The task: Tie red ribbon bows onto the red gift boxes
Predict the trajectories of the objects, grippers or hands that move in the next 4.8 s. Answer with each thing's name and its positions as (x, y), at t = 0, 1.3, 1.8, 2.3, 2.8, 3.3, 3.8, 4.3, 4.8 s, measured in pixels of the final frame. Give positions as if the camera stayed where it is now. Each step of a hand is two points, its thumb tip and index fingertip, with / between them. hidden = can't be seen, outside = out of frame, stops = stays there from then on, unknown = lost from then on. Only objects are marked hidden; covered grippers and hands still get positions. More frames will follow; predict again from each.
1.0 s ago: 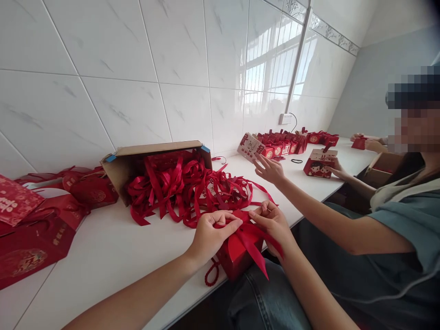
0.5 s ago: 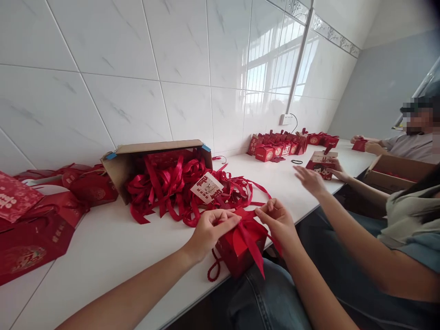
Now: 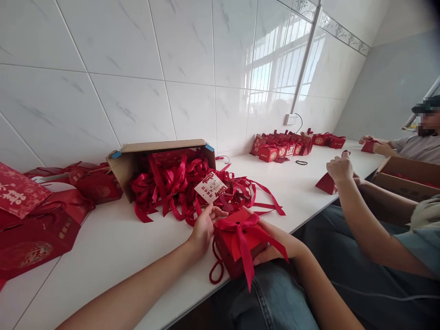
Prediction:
red gift box with ribbon bow: (239, 246) (285, 163) stops
red gift box with gold rope handle: hidden outside outside outside (203, 227) (211, 227) (213, 238) (215, 243) (216, 246)
red satin ribbon: hidden (269, 195) (269, 195) (269, 195) (271, 206) (305, 179) (240, 212) (244, 218) (232, 227)
right hand: (260, 269)/(244, 212) (270, 203)/(279, 193) (269, 206)/(277, 196) (268, 209)/(265, 200) (264, 218)/(266, 221) (397, 165)/(364, 155) (239, 210)/(239, 215) (234, 223)/(238, 234) (226, 211)/(221, 209)

